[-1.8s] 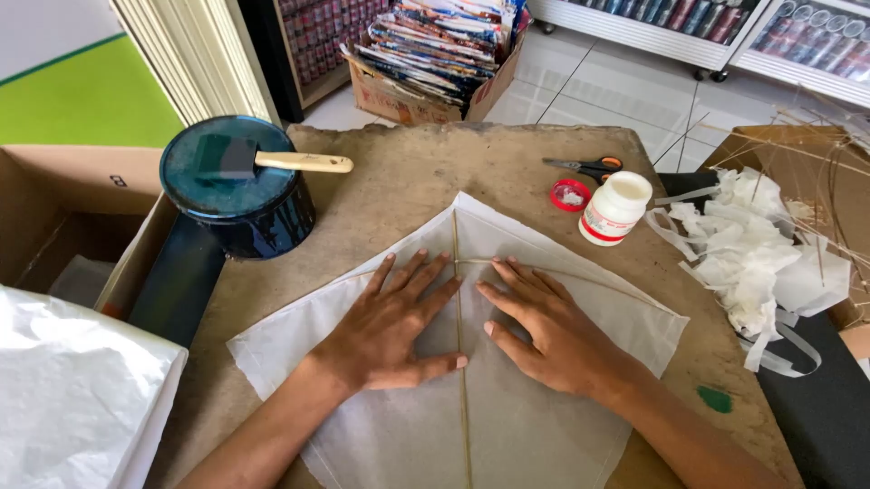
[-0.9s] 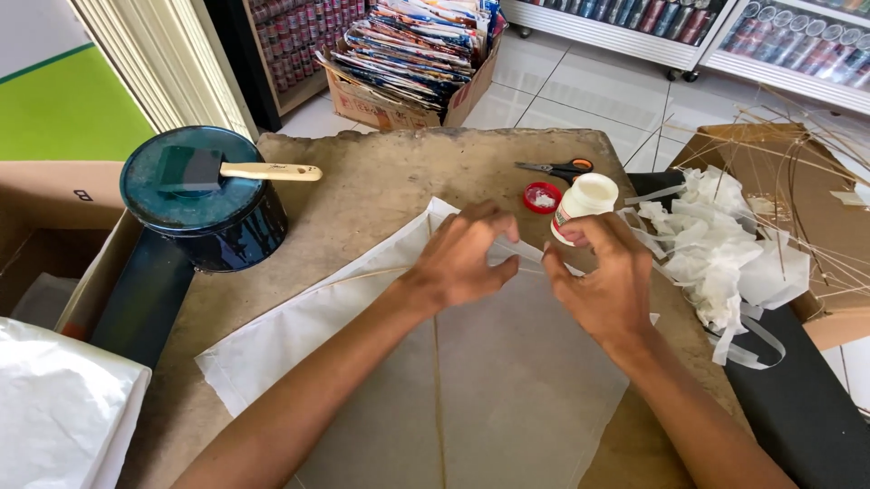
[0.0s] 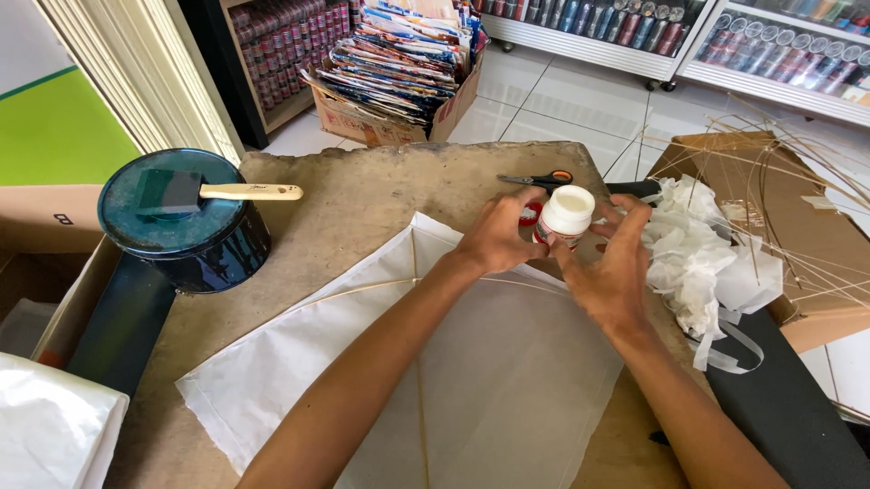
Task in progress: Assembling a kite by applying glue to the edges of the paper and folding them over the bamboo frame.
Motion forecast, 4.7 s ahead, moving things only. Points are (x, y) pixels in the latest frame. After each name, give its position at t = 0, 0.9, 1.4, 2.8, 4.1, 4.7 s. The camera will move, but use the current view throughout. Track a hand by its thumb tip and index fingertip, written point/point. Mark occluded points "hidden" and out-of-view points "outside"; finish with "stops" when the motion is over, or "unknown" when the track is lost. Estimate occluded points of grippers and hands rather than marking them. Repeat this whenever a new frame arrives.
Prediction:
white glue jar with red label: (563, 217) (501, 233) (453, 265) (449, 268) (565, 220) (568, 219)
left hand: (554, 254)/(546, 195) (500, 263)/(497, 208) (456, 293)/(450, 238) (457, 296)/(444, 245) (566, 253)/(565, 206) (565, 255)/(565, 212)
right hand: (556, 248)/(614, 198) (504, 265)/(533, 230) (461, 297)/(466, 272) (458, 298)/(463, 269) (552, 240)/(589, 197) (556, 239)/(598, 193)

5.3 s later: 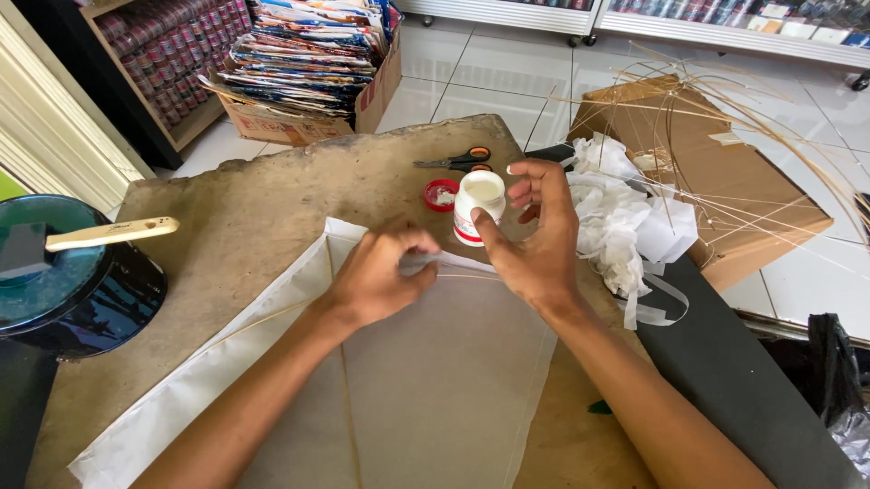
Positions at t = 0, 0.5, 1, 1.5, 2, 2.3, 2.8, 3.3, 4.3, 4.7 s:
white paper kite with bamboo frame: (351, 395) (348, 403) (341, 427) (356, 440) (360, 446) (380, 445) (382, 446) (383, 446) (347, 438) (344, 438)
left hand: (433, 268)/(436, 255) (416, 286)/(427, 288) (434, 329)/(451, 334) (483, 343)/(500, 351) (492, 350)/(507, 358) (496, 353)/(514, 360) (498, 362)/(532, 351) (497, 364)/(530, 351) (454, 331)/(465, 327) (453, 340)/(450, 336)
right hand: (477, 215)/(514, 171) (454, 276)/(448, 255) (505, 324)/(491, 304) (563, 347)/(540, 336) (566, 339)/(538, 345) (577, 383)/(550, 372) (597, 373)/(558, 385) (597, 372)/(555, 383) (580, 371)/(526, 362) (580, 374)/(535, 369)

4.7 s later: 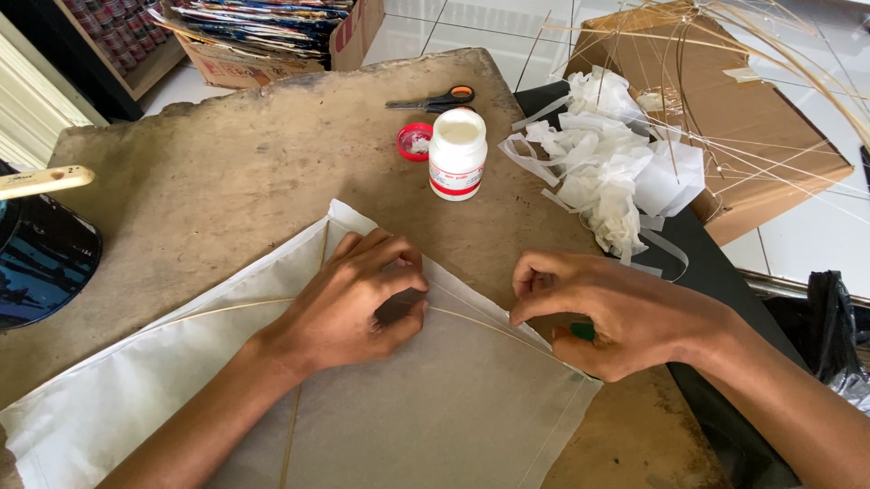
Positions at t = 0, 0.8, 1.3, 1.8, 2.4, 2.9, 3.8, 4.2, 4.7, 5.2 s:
left hand: (422, 305)/(419, 300) (424, 305)/(437, 295) (420, 306)/(429, 289) (417, 308)/(427, 289) (416, 307)/(425, 291) (414, 306)/(423, 290) (415, 308)/(425, 290) (411, 310)/(424, 295) (409, 311)/(424, 292) (397, 308)/(412, 290)
right hand: (562, 341)/(513, 336) (541, 327)/(494, 326) (526, 317)/(479, 310) (506, 297)/(458, 289) (515, 308)/(474, 313) (550, 339)/(567, 353) (544, 317)/(479, 310) (512, 313)/(458, 292) (503, 322)/(450, 287) (497, 318)/(448, 288)

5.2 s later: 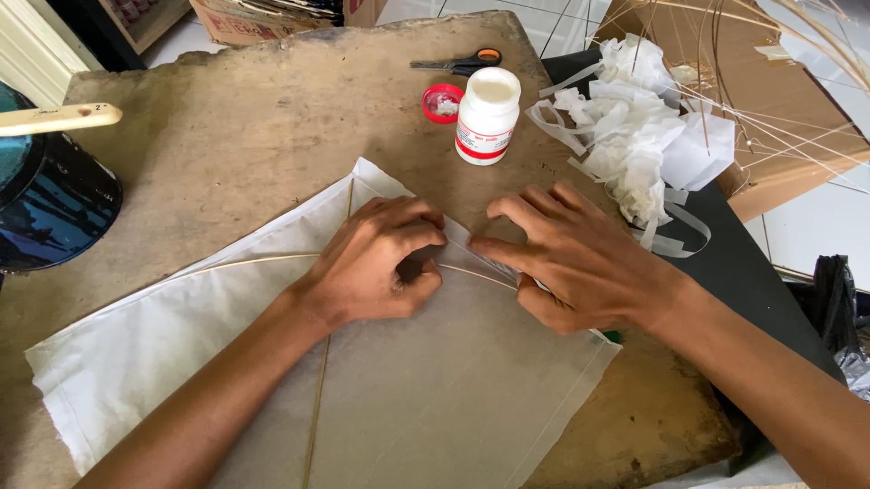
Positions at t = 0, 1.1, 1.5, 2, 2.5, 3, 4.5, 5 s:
white glue jar with red label: (487, 118) (487, 118) (487, 118) (487, 118) (487, 118) (487, 118) (486, 136) (486, 144)
left hand: (424, 266)/(439, 249) (406, 256)/(420, 238) (407, 256)/(423, 237) (405, 252)/(427, 230) (396, 239)/(412, 221) (388, 232)/(401, 226) (486, 168)/(475, 108) (480, 174)/(476, 113)
right hand: (525, 278)/(477, 248) (504, 267)/(460, 238) (526, 269)/(483, 255) (515, 255)/(470, 244) (515, 252)/(472, 241) (507, 244)/(459, 225) (486, 165)/(493, 144) (485, 165)/(488, 149)

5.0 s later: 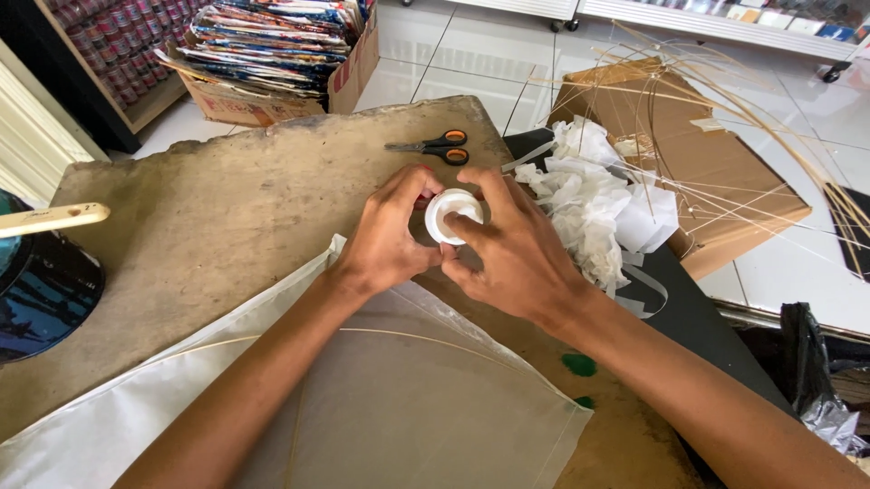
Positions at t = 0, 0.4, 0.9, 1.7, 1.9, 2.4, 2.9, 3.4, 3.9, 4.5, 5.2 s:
white glue jar with red label: (451, 219) (453, 216) (452, 213) (450, 197) stops
left hand: (449, 245)/(440, 192) (449, 244)/(441, 193) (454, 243)/(442, 190) (431, 227)/(419, 173) (385, 277)/(395, 253) (365, 310)/(368, 280) (349, 310)/(366, 275) (315, 289)/(332, 251) stops
right hand: (449, 241)/(452, 226) (448, 242)/(450, 230) (452, 239)/(456, 216) (461, 264)/(447, 240) (434, 301)/(418, 281) (415, 297)/(392, 284) (393, 290)/(376, 270) (375, 280)/(357, 257) (361, 277)/(345, 250) (355, 280)/(355, 265) (363, 287)/(357, 263)

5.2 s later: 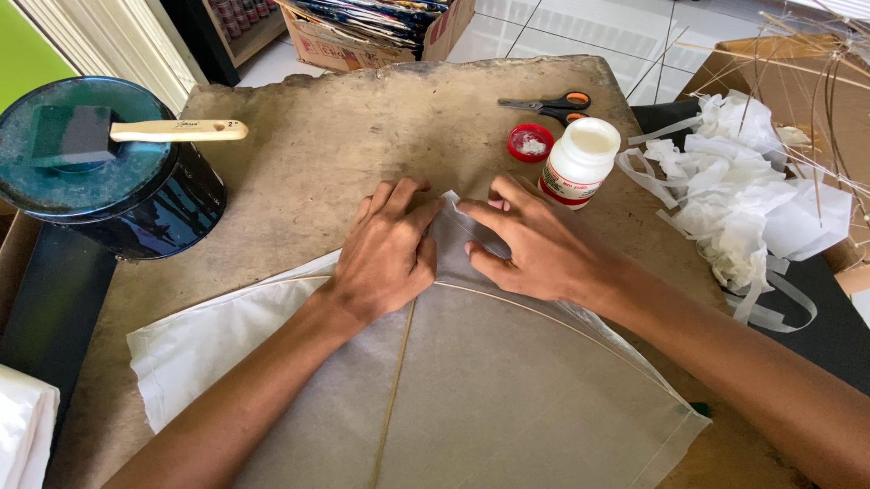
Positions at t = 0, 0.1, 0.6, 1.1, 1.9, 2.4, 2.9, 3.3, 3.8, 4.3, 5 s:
left hand: (420, 240)/(440, 208) (419, 240)/(440, 210) (421, 242)/(439, 209) (420, 242)/(442, 210) (420, 243)/(442, 210) (419, 241)/(442, 211) (417, 244)/(446, 233) stops
right hand: (469, 246)/(465, 220) (468, 246)/(461, 223) (484, 262)/(481, 242) (484, 263)/(465, 225) (532, 271)/(516, 256) (536, 275)/(509, 256) (505, 270)/(476, 231) (485, 259)/(468, 226) (477, 247)/(460, 214) (506, 257)/(471, 213) (532, 274)/(495, 233)

